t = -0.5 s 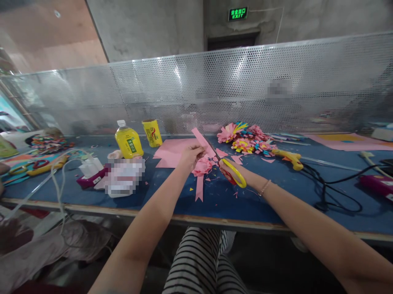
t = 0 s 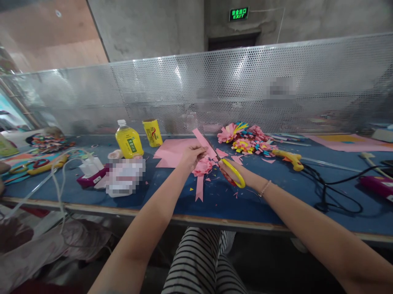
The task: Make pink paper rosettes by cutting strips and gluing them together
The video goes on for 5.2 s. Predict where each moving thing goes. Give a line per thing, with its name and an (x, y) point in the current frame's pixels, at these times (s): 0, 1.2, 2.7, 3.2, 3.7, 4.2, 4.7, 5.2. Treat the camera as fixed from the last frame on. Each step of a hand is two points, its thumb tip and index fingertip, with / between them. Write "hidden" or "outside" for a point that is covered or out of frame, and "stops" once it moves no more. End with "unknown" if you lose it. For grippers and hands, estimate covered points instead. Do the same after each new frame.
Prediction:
yellow and red scissors: (225, 166) (226, 165) hidden (227, 166) (226, 166) (226, 166) (233, 157) (233, 156)
pink paper strip: (204, 143) (206, 145) (208, 147) (209, 149) (209, 149) (210, 149) (207, 146) (209, 151)

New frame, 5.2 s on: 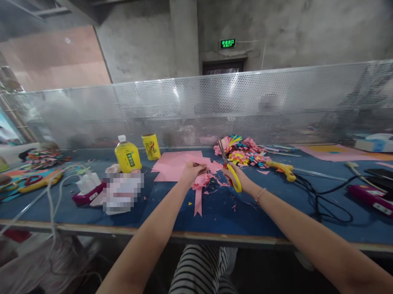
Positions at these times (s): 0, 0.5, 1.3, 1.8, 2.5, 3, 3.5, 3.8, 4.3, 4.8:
yellow and red scissors: (229, 168) (230, 168) (226, 176) stops
pink paper strip: (206, 164) (205, 168) (189, 154) (195, 155) stops
left hand: (208, 165)/(205, 166) (212, 168)/(211, 169) (195, 155)/(192, 156) (201, 156)/(202, 159) stops
right hand: (220, 171)/(226, 171) (219, 171)/(225, 168) (219, 176)/(227, 175) (216, 178)/(223, 177) (215, 176)/(220, 178) stops

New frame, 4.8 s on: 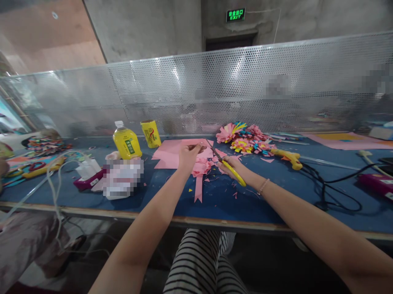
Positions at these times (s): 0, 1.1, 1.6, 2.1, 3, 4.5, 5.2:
pink paper strip: (197, 143) (191, 138) (199, 142) stops
left hand: (203, 143)/(204, 146) (195, 140)/(195, 143) (199, 146)/(198, 150) (200, 147)/(200, 151) stops
right hand: (216, 164)/(221, 166) (217, 171)/(223, 167) (222, 168)/(230, 170) (222, 169)/(231, 171) (222, 168)/(231, 171) (222, 173)/(230, 171) (223, 175)/(230, 171)

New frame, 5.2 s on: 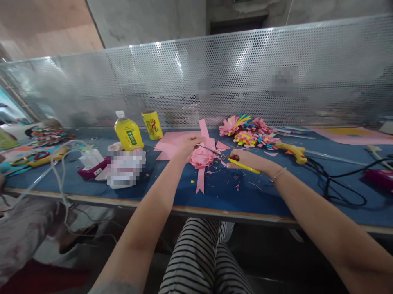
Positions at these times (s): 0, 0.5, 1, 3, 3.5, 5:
yellow and red scissors: (232, 162) (237, 161) (247, 161) stops
pink paper strip: (204, 134) (203, 134) (213, 140) (209, 145) (215, 148) (216, 149)
yellow hot glue gun: (294, 152) (294, 152) (294, 152) (282, 123) (240, 137) (243, 137)
left hand: (205, 139)/(203, 141) (204, 136)/(203, 139) (215, 143)/(211, 144) (206, 148)/(204, 143) (206, 150)/(205, 148) (206, 150)/(205, 149)
right hand: (225, 167)/(233, 163) (234, 159)/(237, 152) (219, 155)/(222, 157) (275, 139)/(280, 135) (243, 147)/(251, 140) (245, 146)/(251, 139)

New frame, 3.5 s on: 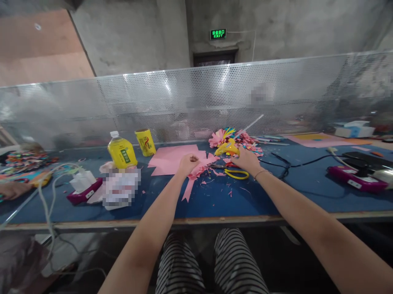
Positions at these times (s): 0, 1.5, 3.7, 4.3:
pink paper strip: (208, 160) (209, 161) (201, 153) (215, 159)
yellow hot glue gun: (228, 149) (230, 149) (273, 158) (273, 158)
left hand: (200, 162)/(198, 160) (200, 162)/(198, 161) (197, 155)/(192, 154) (211, 160)/(206, 158)

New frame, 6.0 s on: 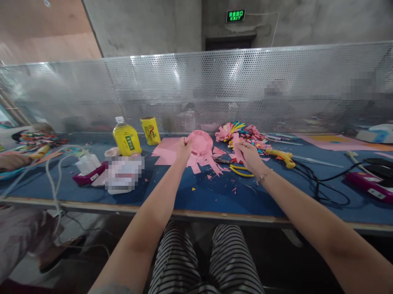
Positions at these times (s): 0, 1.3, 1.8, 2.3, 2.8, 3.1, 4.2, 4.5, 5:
pink paper strip: (237, 147) (238, 148) (240, 150) (241, 152) (241, 151) (240, 151) (236, 158) (232, 166) (232, 171)
pink paper rosette: (200, 145) (217, 140) (216, 142) (217, 142) (217, 141) (217, 141) (213, 150) (212, 153) (211, 155)
left hand: (193, 140)/(188, 144) (209, 146)/(205, 144) (210, 146)/(206, 143) (211, 146)/(207, 144) (211, 146)/(207, 143) (211, 146)/(207, 143) (209, 151)/(206, 146) (202, 147)/(203, 146) (205, 150)/(206, 147)
right hand: (235, 145)/(236, 147) (221, 153)/(219, 153) (223, 152)/(222, 149) (224, 151)/(222, 147) (225, 157)/(221, 154) (224, 151)/(221, 154) (226, 161)/(218, 151) (226, 163)/(217, 150) (226, 165)/(215, 158)

